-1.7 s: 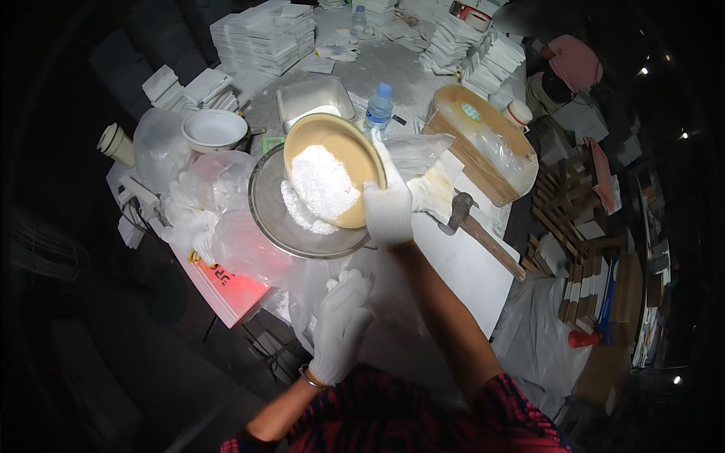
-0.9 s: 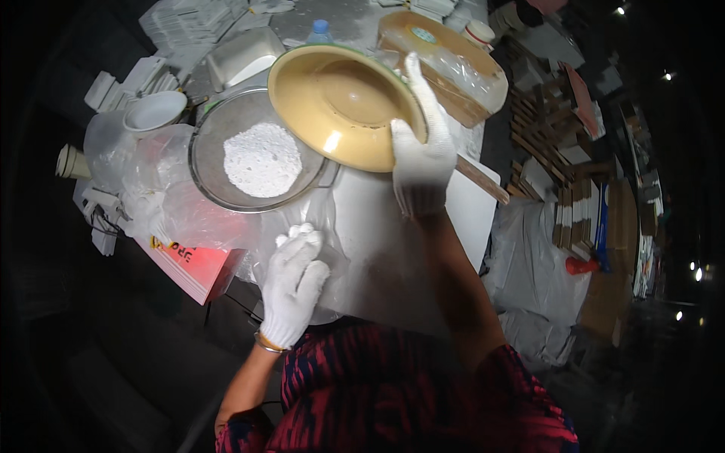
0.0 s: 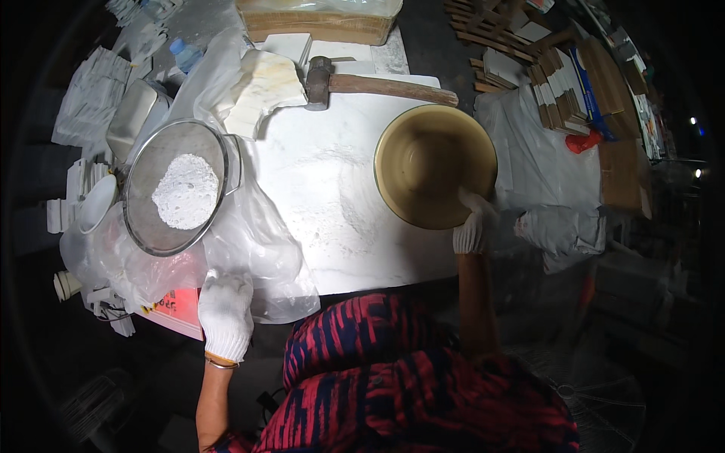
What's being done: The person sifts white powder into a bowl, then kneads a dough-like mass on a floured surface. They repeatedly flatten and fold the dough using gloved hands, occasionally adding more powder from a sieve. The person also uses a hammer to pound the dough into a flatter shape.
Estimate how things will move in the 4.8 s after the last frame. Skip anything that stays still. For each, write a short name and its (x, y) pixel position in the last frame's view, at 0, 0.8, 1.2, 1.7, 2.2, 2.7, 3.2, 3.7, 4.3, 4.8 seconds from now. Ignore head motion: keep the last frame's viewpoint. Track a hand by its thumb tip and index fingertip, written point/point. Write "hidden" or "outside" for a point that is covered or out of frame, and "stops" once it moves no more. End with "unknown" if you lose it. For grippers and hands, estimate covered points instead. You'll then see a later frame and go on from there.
yellow bowl: (435, 166) (426, 173) (427, 174) (428, 176) (432, 176) (423, 179) (434, 178) (441, 178) (438, 177) (456, 170)
clear plastic sheet: (241, 241) (225, 245) (220, 253) (228, 253) stops
left hand: (238, 306)/(241, 279) (255, 301)/(254, 284) (259, 351)/(255, 325) (318, 235)/(290, 203) (372, 172)/(341, 151) (241, 234)/(225, 211) (317, 209)/(284, 176) (363, 195)/(341, 153) (371, 184)/(358, 136) (387, 174)/(382, 143)
right hand: (466, 187)/(472, 170) (451, 195)/(460, 178) (454, 194)/(461, 177) (452, 198)/(459, 181) (458, 194)/(463, 173) (455, 193)/(457, 175) (462, 191)/(460, 170) (469, 193)/(466, 174) (464, 191)/(462, 168) (468, 195)/(467, 178)

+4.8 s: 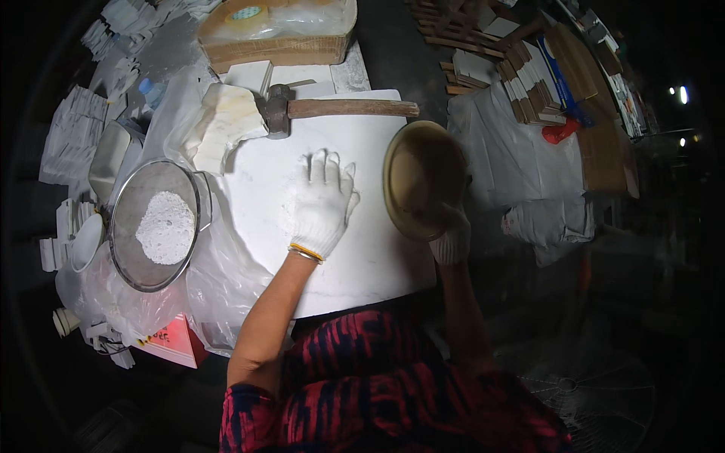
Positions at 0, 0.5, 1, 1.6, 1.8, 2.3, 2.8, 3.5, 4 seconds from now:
yellow bowl: (425, 180) (386, 162) (375, 172) (362, 148) (277, 122) (122, 220) (197, 99) (420, 182) (412, 191)
left hand: (356, 193)/(347, 163) (313, 195)/(283, 174) (381, 190)/(358, 162) (286, 205)/(272, 186) (285, 214)/(282, 206) (306, 233)/(305, 229) (241, 219)/(239, 202) (340, 211)/(333, 175) (348, 200)/(341, 163)
right hand: (439, 204)/(438, 187) (418, 178)/(431, 141) (385, 201)/(402, 162) (398, 168)/(388, 143) (316, 131)/(315, 100) (153, 193)/(107, 180) (240, 98)/(241, 45) (434, 209)/(437, 187) (430, 215)/(431, 188)

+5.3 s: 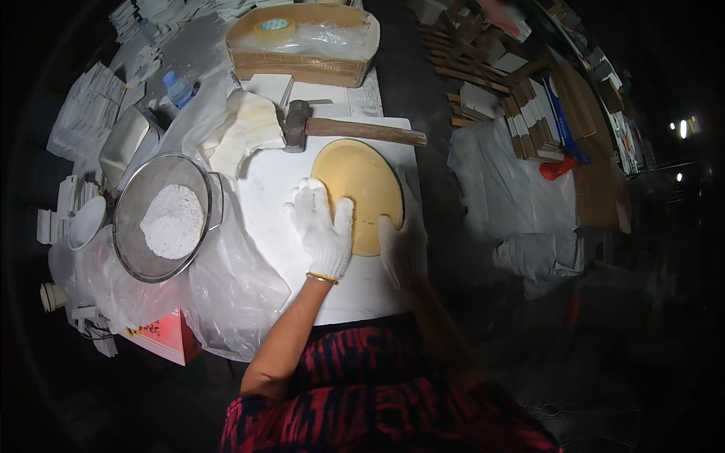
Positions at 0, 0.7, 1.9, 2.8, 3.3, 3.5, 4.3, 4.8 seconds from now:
yellow bowl: (359, 195) (397, 195) (369, 188) (405, 196) (373, 199) (379, 204) (380, 198) (373, 189)
left hand: (347, 203)/(315, 182) (329, 177)/(321, 158) (380, 213)/(371, 191) (304, 220)/(300, 193) (370, 223)/(358, 195) (353, 204)/(353, 181) (345, 228)/(322, 202) (349, 228)/(347, 221)
right hand: (390, 218)/(401, 179) (418, 223)/(423, 202) (385, 216)/(397, 188) (428, 207)/(433, 191) (387, 221)/(398, 193) (403, 215)/(404, 193) (399, 218)/(413, 188) (403, 204)/(394, 185)

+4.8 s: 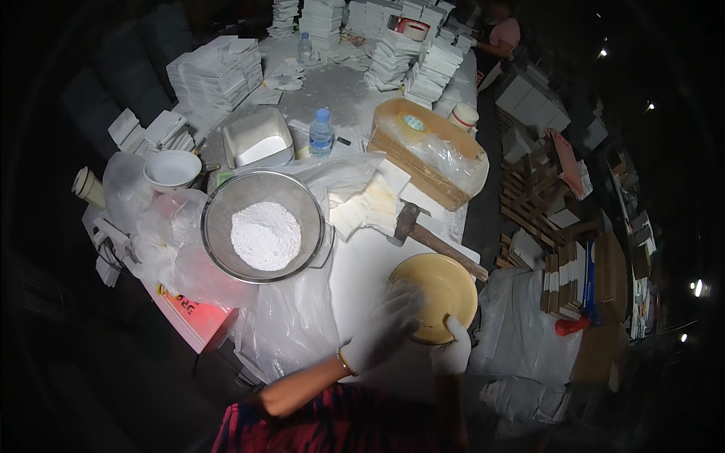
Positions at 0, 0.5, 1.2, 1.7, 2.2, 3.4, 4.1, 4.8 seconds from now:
yellow bowl: (434, 298) (280, 204) (267, 128) (252, 135) stops
round metal sieve: (263, 226) (263, 226) (263, 226) (263, 226) (263, 226) (267, 228) (251, 236) (267, 220)
left hand: (417, 321)/(417, 315) (354, 314)/(352, 305) (355, 320)/(352, 299) (356, 322)/(352, 305) (336, 327)/(337, 316) (215, 238)/(197, 234) (196, 238)/(186, 245) (209, 236)/(199, 240)
right hand: (453, 318)/(449, 300) (325, 222)/(328, 177) (291, 130)/(297, 120) (324, 191)/(332, 177) (330, 231)/(333, 246) (318, 229)/(322, 254) (318, 232)/(312, 245) (336, 224)/(324, 242)

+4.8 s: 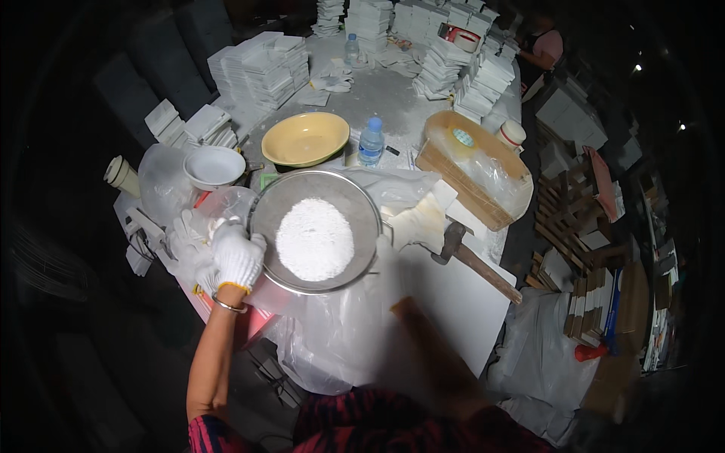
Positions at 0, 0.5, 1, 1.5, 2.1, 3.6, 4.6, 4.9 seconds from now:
round metal sieve: (314, 230) (305, 238) (322, 246) (321, 237) (321, 234) (314, 249) stops
left hand: (252, 240)/(241, 243) (250, 243)/(240, 246) (261, 248)/(251, 247) (262, 241)/(248, 240) (254, 237)/(240, 242) (265, 262)/(244, 258) (208, 263)/(207, 253) (197, 271)/(198, 264)
right hand: (382, 238)/(368, 255) (384, 246)/(370, 252) (398, 241)/(376, 257) (393, 228)/(376, 239) (388, 228)/(380, 257) (386, 244)/(370, 269) (386, 239)/(366, 254) (385, 243)/(371, 263)

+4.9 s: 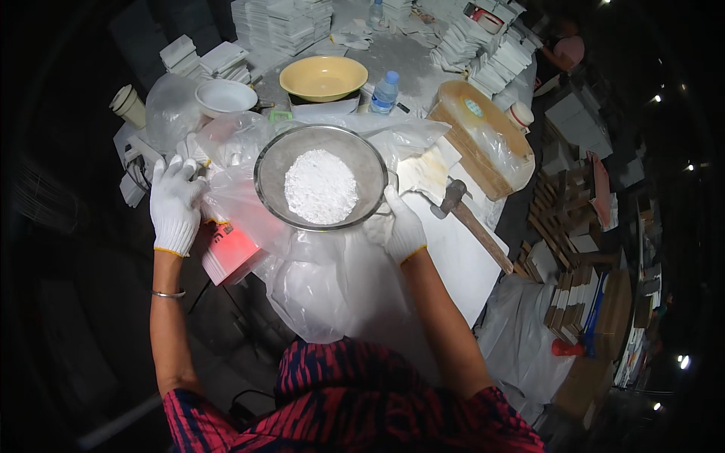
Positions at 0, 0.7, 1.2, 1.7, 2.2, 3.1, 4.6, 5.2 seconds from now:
round metal sieve: (321, 178) (325, 179) (325, 179) (325, 179) (325, 179) (324, 177) (324, 183) (329, 164)
clear plastic sheet: (308, 254) (309, 258) (326, 260) (323, 261) (323, 263) (322, 264) (325, 271) (325, 271)
left hand: (196, 191)/(199, 185) (195, 204)/(198, 195) (262, 259)/(263, 209) (247, 245)/(249, 236) (247, 247)/(242, 228) (300, 301)/(299, 312) (266, 176)/(245, 181) (262, 160)/(245, 172)
right hand: (389, 188)/(373, 205) (357, 260)/(361, 260) (371, 244)/(374, 245) (378, 265)/(383, 256) (378, 223)/(379, 238) (357, 211)/(357, 213) (374, 196)/(361, 211) (381, 188)/(367, 194)

